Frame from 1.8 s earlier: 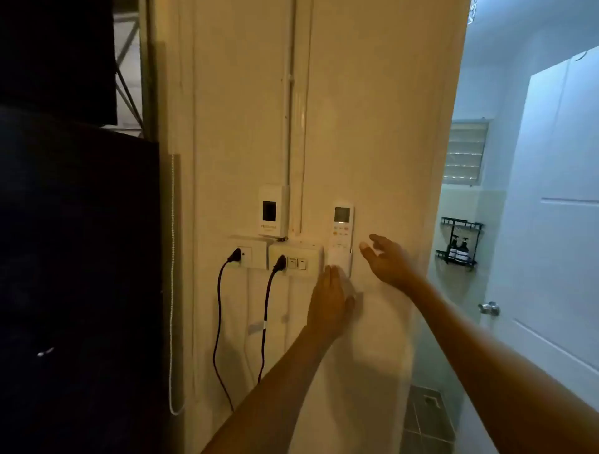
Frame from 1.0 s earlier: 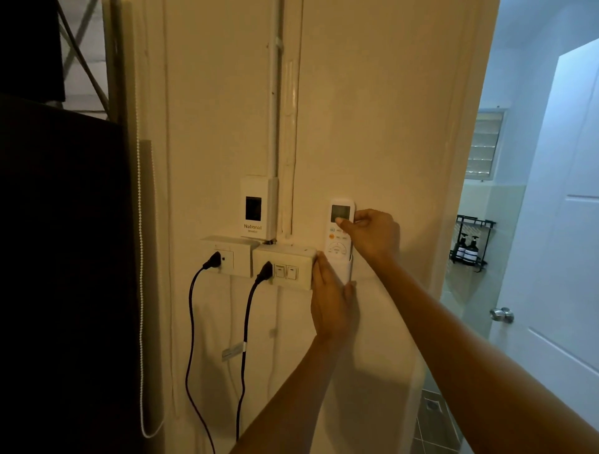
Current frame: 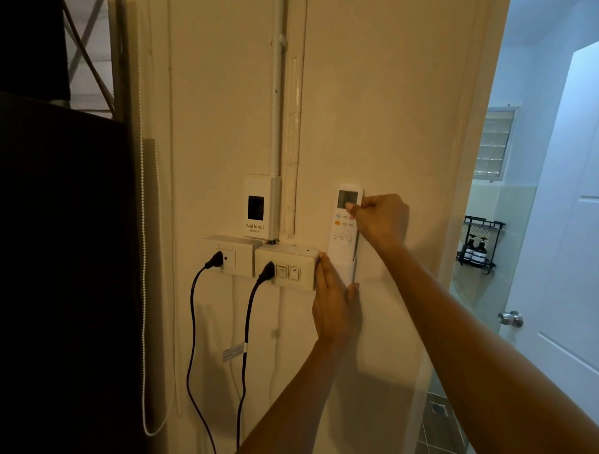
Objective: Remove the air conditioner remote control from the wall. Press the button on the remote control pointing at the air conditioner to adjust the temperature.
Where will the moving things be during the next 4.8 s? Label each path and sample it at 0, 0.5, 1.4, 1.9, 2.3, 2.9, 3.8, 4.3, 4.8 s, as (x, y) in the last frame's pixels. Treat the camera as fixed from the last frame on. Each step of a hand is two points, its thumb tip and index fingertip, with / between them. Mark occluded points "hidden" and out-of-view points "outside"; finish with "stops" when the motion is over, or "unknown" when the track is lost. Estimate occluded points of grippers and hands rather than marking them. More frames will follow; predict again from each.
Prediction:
white AUX remote control: (344, 229) (349, 218) (341, 256) (307, 275) (260, 301) (117, 357) hidden hidden hidden
left hand: (356, 280)/(322, 253) (357, 281)/(325, 253) (331, 254)/(337, 253) (292, 259)/(303, 271) (240, 286)/(256, 299) (35, 370)/(82, 361) unknown
right hand: (347, 202)/(353, 208) (351, 192)/(361, 197) (342, 225)/(347, 223) (314, 231)/(318, 233) (270, 286)/(271, 275) (113, 341)/(110, 309) unknown

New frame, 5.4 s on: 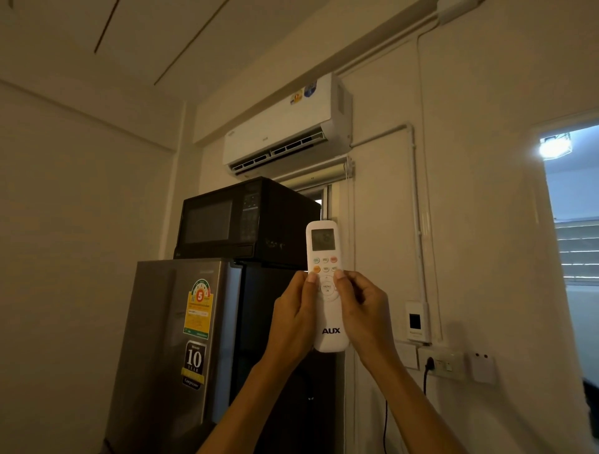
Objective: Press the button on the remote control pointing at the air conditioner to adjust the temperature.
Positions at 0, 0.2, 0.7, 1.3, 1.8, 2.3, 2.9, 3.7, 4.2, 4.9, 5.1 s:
white AUX remote control: (327, 286) (323, 277) (317, 273) (317, 273) (318, 268) (314, 263) (312, 257) (308, 244) stops
left hand: (314, 278)/(325, 283) (312, 265)/(321, 269) (304, 262)/(313, 269) (304, 263)/(313, 270) (306, 256)/(316, 262) (301, 253)/(311, 259) (299, 244)/(310, 252) (295, 229)/(306, 237) stops
right hand: (338, 276)/(336, 269) (333, 264)/(331, 260) (326, 255)/(320, 258) (325, 256)/(321, 258) (325, 251)/(323, 253) (322, 247)/(319, 250) (320, 239)/(317, 244) (317, 228)/(315, 234) stops

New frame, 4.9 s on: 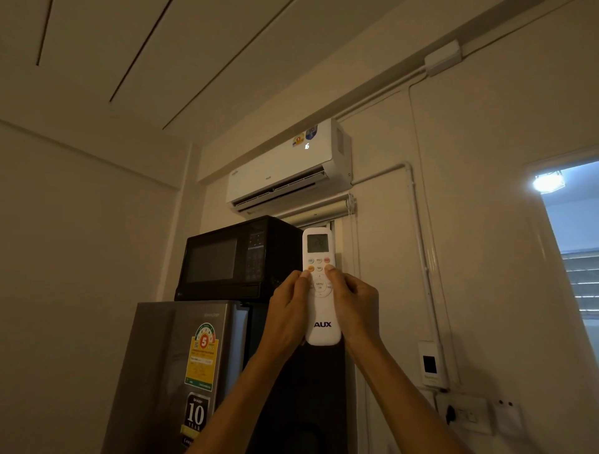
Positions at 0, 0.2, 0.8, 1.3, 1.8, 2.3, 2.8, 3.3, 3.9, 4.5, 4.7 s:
white AUX remote control: (320, 286) (320, 288) (318, 291) (317, 291) (316, 292) (316, 295) stops
left hand: (307, 274)/(318, 281) (307, 275)/(319, 283) (305, 278)/(318, 285) (303, 278)/(315, 285) (302, 278)/(313, 287) (302, 282)/(313, 290) (303, 284)/(314, 290) (306, 285)/(316, 293) (303, 292)/(316, 295) (300, 288)/(314, 291) (302, 286)/(314, 291)
right hand: (329, 270)/(326, 275) (329, 272)/(328, 276) (326, 273)/(325, 278) (325, 272)/(324, 279) (324, 276)/(322, 279) (324, 279)/(322, 281) (324, 281)/(323, 285) (325, 280)/(323, 287) (324, 283)/(323, 290) (323, 279)/(322, 285) (324, 278)/(322, 285)

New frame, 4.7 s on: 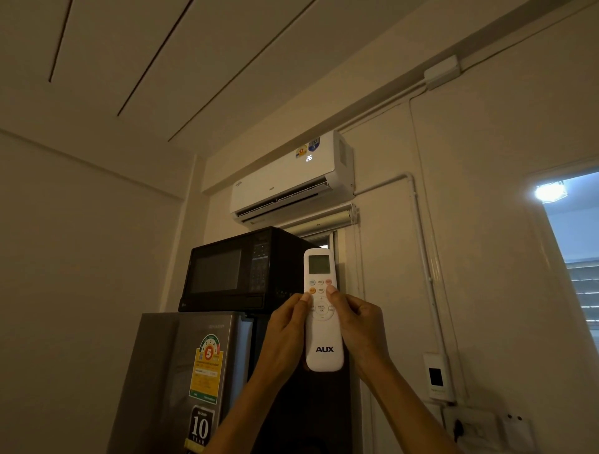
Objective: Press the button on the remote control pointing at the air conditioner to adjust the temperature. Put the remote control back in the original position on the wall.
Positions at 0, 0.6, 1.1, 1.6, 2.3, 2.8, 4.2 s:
white AUX remote control: (322, 310) (320, 311) (327, 358) (367, 425) (471, 426) (526, 427) (507, 390)
left hand: (307, 298)/(320, 303) (305, 299)/(318, 302) (314, 348)/(327, 351) (353, 417)/(363, 419) (459, 417)/(470, 425) (515, 420)/(520, 424) (540, 442)/(499, 417)
right hand: (329, 290)/(328, 297) (328, 292)/(325, 296) (335, 339)/(331, 346) (374, 408)/(367, 408) (475, 416)/(465, 409) (527, 418)/(520, 416) (509, 385)/(512, 385)

